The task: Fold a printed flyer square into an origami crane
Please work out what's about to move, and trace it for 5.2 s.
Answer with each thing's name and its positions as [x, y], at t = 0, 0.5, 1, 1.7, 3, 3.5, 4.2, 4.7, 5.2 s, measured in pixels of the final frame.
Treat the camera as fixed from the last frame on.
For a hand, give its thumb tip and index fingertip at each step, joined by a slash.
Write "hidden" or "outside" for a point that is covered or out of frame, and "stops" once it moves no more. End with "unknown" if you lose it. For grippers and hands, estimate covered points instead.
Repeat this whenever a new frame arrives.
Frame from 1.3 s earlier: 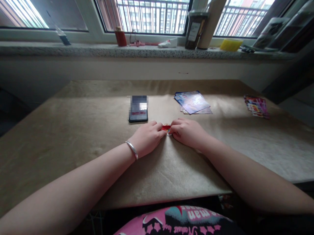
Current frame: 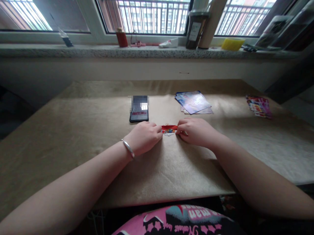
left hand: [159, 136]/[159, 137] [160, 135]/[162, 135] [162, 133]/[166, 120] [163, 133]/[168, 120] [163, 133]/[166, 132] [163, 133]/[168, 133] [164, 133]/[165, 133] stops
right hand: [181, 133]/[179, 136] [174, 131]/[178, 131] [172, 134]/[172, 127] [172, 129]/[171, 126] [171, 131]/[171, 131] [172, 134]/[171, 136] [171, 134]/[171, 135] [171, 133]/[170, 135] [172, 131]/[173, 132]

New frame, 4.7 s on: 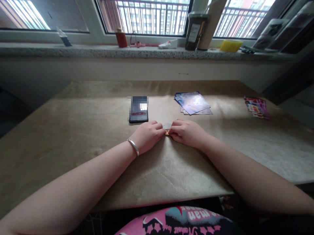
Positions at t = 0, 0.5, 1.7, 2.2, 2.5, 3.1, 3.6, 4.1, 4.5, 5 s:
left hand: [164, 134]/[164, 134] [163, 134]/[165, 133] [162, 135]/[166, 133] [162, 136]/[167, 133] [162, 135]/[167, 134] [162, 139]/[165, 135] [159, 139]/[162, 136] [157, 136]/[163, 135] [162, 136]/[168, 133] [161, 135]/[163, 136]
right hand: [171, 134]/[170, 136] [172, 131]/[173, 133] [171, 130]/[174, 131] [171, 131]/[171, 133] [173, 131]/[169, 133] [174, 132]/[172, 135] [179, 132]/[179, 135] [180, 132]/[177, 135] [177, 134]/[170, 134] [179, 134]/[177, 136]

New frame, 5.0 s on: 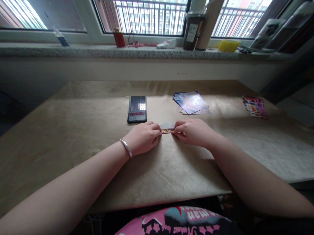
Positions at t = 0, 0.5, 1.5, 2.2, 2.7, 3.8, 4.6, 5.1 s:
left hand: [159, 135]/[161, 136] [160, 137]/[169, 133] [159, 136]/[167, 132] [164, 141]/[167, 130] [157, 138]/[166, 130] [161, 135]/[161, 134] [161, 132]/[157, 134] [162, 135]/[161, 133]
right hand: [177, 134]/[175, 136] [175, 132]/[175, 133] [170, 134]/[166, 126] [175, 131]/[170, 133] [174, 134]/[167, 133] [167, 134]/[166, 134] [169, 132]/[169, 133] [169, 130]/[172, 132]

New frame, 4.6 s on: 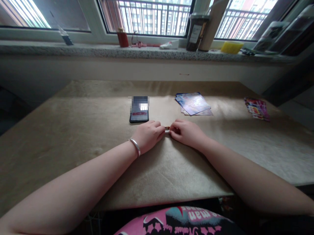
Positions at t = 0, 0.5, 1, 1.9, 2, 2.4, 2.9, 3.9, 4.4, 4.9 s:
left hand: [164, 132]/[160, 134] [165, 135]/[164, 133] [164, 135]/[167, 134] [162, 134]/[164, 134] [162, 134]/[164, 134] [163, 134]/[163, 134] [163, 134]/[164, 134] [160, 135]/[162, 136] [158, 135]/[158, 137] [159, 134]/[162, 133]
right hand: [172, 132]/[172, 134] [172, 130]/[174, 132] [172, 131]/[173, 132] [173, 132]/[172, 134] [172, 131]/[172, 133] [172, 131]/[172, 133] [172, 131]/[170, 134] [176, 133]/[174, 135] [179, 133]/[178, 135] [181, 133]/[178, 136]

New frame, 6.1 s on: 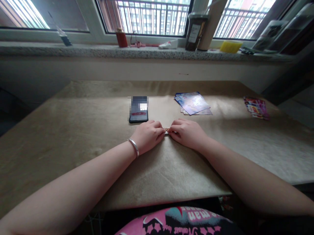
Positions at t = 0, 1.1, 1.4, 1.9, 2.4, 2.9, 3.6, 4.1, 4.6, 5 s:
right hand: [170, 132]/[171, 134] [169, 127]/[168, 128] [169, 128]/[168, 128] [170, 130]/[171, 130] [168, 131]/[169, 132] [176, 131]/[175, 133] [181, 131]/[181, 132] [174, 132]/[173, 133] [177, 130]/[175, 130] [173, 131]/[173, 133]

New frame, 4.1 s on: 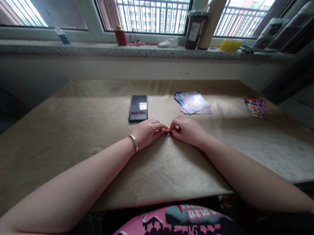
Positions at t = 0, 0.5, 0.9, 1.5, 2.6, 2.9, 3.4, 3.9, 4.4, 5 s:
left hand: [163, 131]/[166, 131] [164, 138]/[166, 135] [162, 131]/[163, 133] [162, 129]/[163, 130] [163, 132]/[163, 133] [165, 133]/[162, 136] [165, 135]/[168, 132] [167, 142]/[170, 135] stops
right hand: [173, 131]/[172, 132] [176, 129]/[175, 129] [173, 130]/[172, 132] [170, 128]/[171, 129] [169, 133]/[170, 135] [172, 131]/[172, 133] [172, 129]/[169, 131] [172, 129]/[168, 131] [170, 129]/[168, 128] [171, 125]/[167, 124]

